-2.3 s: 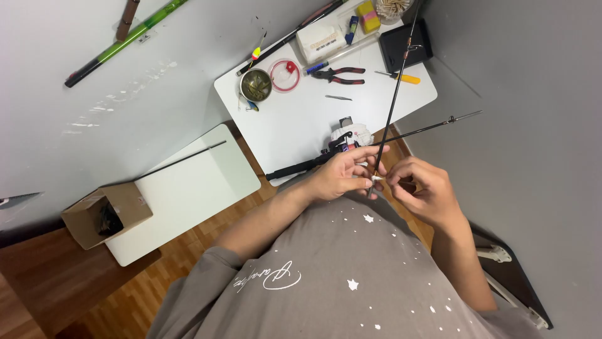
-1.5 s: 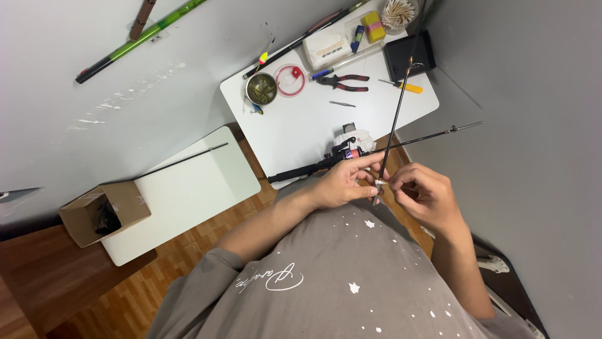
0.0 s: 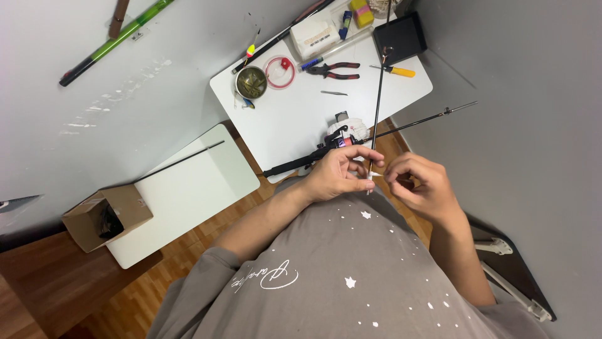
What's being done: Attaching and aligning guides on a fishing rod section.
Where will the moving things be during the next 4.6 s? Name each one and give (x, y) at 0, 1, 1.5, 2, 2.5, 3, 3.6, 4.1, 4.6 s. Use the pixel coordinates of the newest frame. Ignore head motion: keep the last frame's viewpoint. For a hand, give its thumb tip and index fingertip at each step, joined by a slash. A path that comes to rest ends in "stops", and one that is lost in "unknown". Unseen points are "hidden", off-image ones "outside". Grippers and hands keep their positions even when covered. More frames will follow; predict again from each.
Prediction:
cotton swab: (385, 176) (381, 176) (380, 172) (383, 172) (380, 170) (378, 169) (378, 172) (375, 171) (374, 169)
left hand: (371, 185)/(381, 158) (366, 176)/(382, 144) (363, 170)/(379, 141) (370, 179)/(380, 146) (370, 183)/(377, 149) (371, 183)/(376, 152) stops
right hand: (390, 181)/(393, 178) (386, 181)/(389, 177) (386, 179)/(390, 173) (389, 176)/(392, 173) (383, 175)/(388, 171) (379, 176)/(383, 170) (379, 177)/(382, 169) (375, 175)/(378, 168) (373, 174)/(379, 167)

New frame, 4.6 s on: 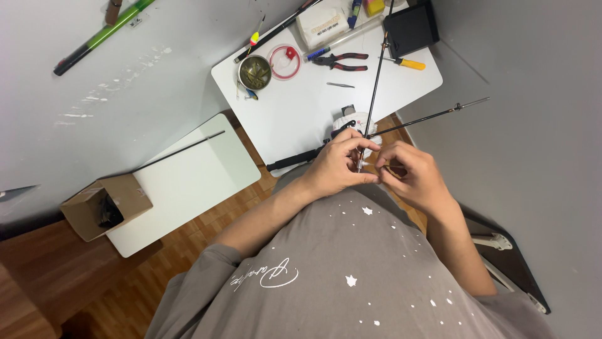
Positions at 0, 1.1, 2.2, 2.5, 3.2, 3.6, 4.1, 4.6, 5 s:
thin black fishing rod section with guides: (375, 87) (375, 90) (380, 89) (385, 89) stops
left hand: (378, 182)/(379, 150) (363, 167)/(379, 141) (374, 178)/(380, 137) (370, 174)/(381, 133) (361, 169)/(374, 128) (365, 170)/(375, 128) (372, 178)/(378, 130) stops
right hand: (378, 171)/(384, 164) (385, 166)/(388, 160) stops

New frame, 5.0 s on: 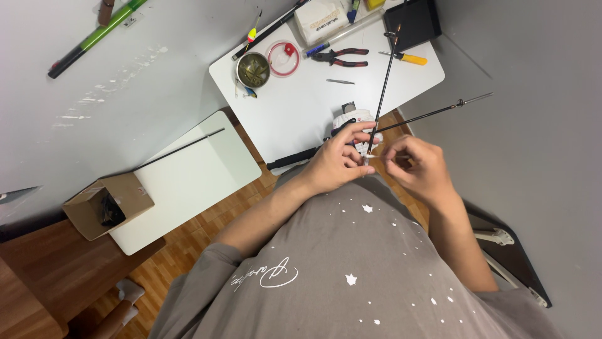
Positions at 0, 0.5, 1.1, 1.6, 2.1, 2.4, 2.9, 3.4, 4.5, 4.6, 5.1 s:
left hand: (371, 171)/(373, 124) (367, 164)/(374, 121) (365, 160)/(372, 119) (359, 158)/(367, 115) (362, 160)/(367, 117) (366, 164)/(367, 116) (370, 175)/(371, 124) (371, 172)/(367, 121) (365, 165)/(373, 123) (363, 162)/(371, 121) (358, 158)/(371, 124)

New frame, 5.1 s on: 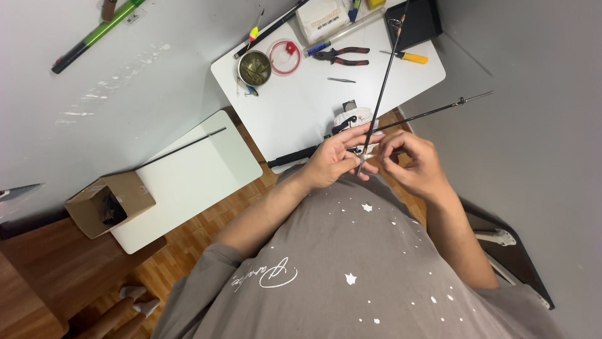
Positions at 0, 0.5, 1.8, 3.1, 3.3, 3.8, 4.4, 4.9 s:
thin black fishing rod section with guides: (383, 86) (379, 85) (437, 89) (454, 103) (452, 108) (445, 105) (444, 107) (444, 102)
cotton swab: (378, 156) (376, 154) (392, 117) (387, 133) (385, 135) (382, 133) (382, 133) (389, 130)
left hand: (359, 157)/(371, 123) (357, 165)/(366, 128) (276, 173)/(289, 166) (364, 129)/(366, 124) (365, 131)/(366, 127) (361, 129)/(361, 122) stops
right hand: (381, 158)/(386, 155) (381, 157)/(387, 154) (397, 99)/(387, 108) (383, 130)/(388, 135) (379, 130)/(384, 134) (379, 131)/(384, 134) (376, 131)/(382, 133) (383, 127)/(388, 130)

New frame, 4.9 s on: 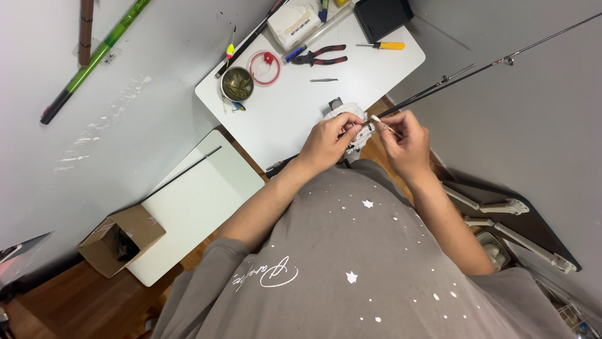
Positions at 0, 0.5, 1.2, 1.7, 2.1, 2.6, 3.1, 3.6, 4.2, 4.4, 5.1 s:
thin black fishing rod section with guides: (436, 89) (433, 85) (430, 80) (430, 86) (432, 93) (431, 90) (432, 87) (430, 86) (430, 89) (424, 82) (408, 73)
cotton swab: (387, 126) (386, 127) (381, 132) (382, 130) (383, 129) (386, 126) (385, 129) (384, 132) (383, 134) (373, 131) (367, 127)
left hand: (359, 128)/(360, 123) (358, 125)/(359, 125) (357, 123)/(356, 117) (358, 122)/(356, 117) (360, 125)/(359, 118) (357, 124)/(357, 117) (356, 126)/(360, 120) (357, 126)/(359, 124) (356, 129)/(356, 127) (349, 129)/(350, 127) (338, 130)/(337, 125)
right hand: (381, 124)/(386, 125) (380, 123)/(384, 124) (375, 130)/(381, 131) (378, 128)/(381, 128) (377, 127)/(381, 128) (382, 124)/(386, 126) (381, 126)/(383, 128) (379, 129)/(383, 130) (377, 131)/(381, 132) (368, 130)/(371, 130) (360, 126)/(360, 123)

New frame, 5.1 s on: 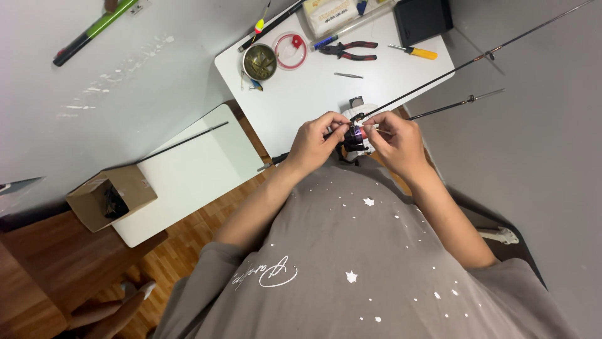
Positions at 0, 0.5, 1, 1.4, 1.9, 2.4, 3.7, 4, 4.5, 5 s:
thin black fishing rod section with guides: (429, 84) (429, 87) (431, 91) (431, 98) (430, 100) (428, 103) (380, 66) (378, 66) (385, 68) (388, 71)
cotton swab: (376, 130) (380, 130) (378, 129) (377, 132) (378, 133) (378, 132) (344, 121) (344, 121) (350, 121) (353, 121)
left hand: (346, 128)/(346, 122) (347, 126)/(347, 121) (349, 127)/(348, 122) (350, 128)/(350, 123) (351, 128)/(351, 122) (351, 128)/(352, 121) (327, 118)/(335, 113) (328, 119)/(335, 115) (332, 120)/(339, 116) (335, 121)/(341, 116)
right hand: (369, 128)/(369, 125) (374, 129)/(371, 126) (373, 130)/(370, 128) (371, 132)/(370, 132) (372, 133)/(370, 132) (373, 132)/(369, 132) (343, 123)/(349, 119) (341, 122)/(349, 119) (347, 121)/(356, 118) (351, 121)/(359, 117)

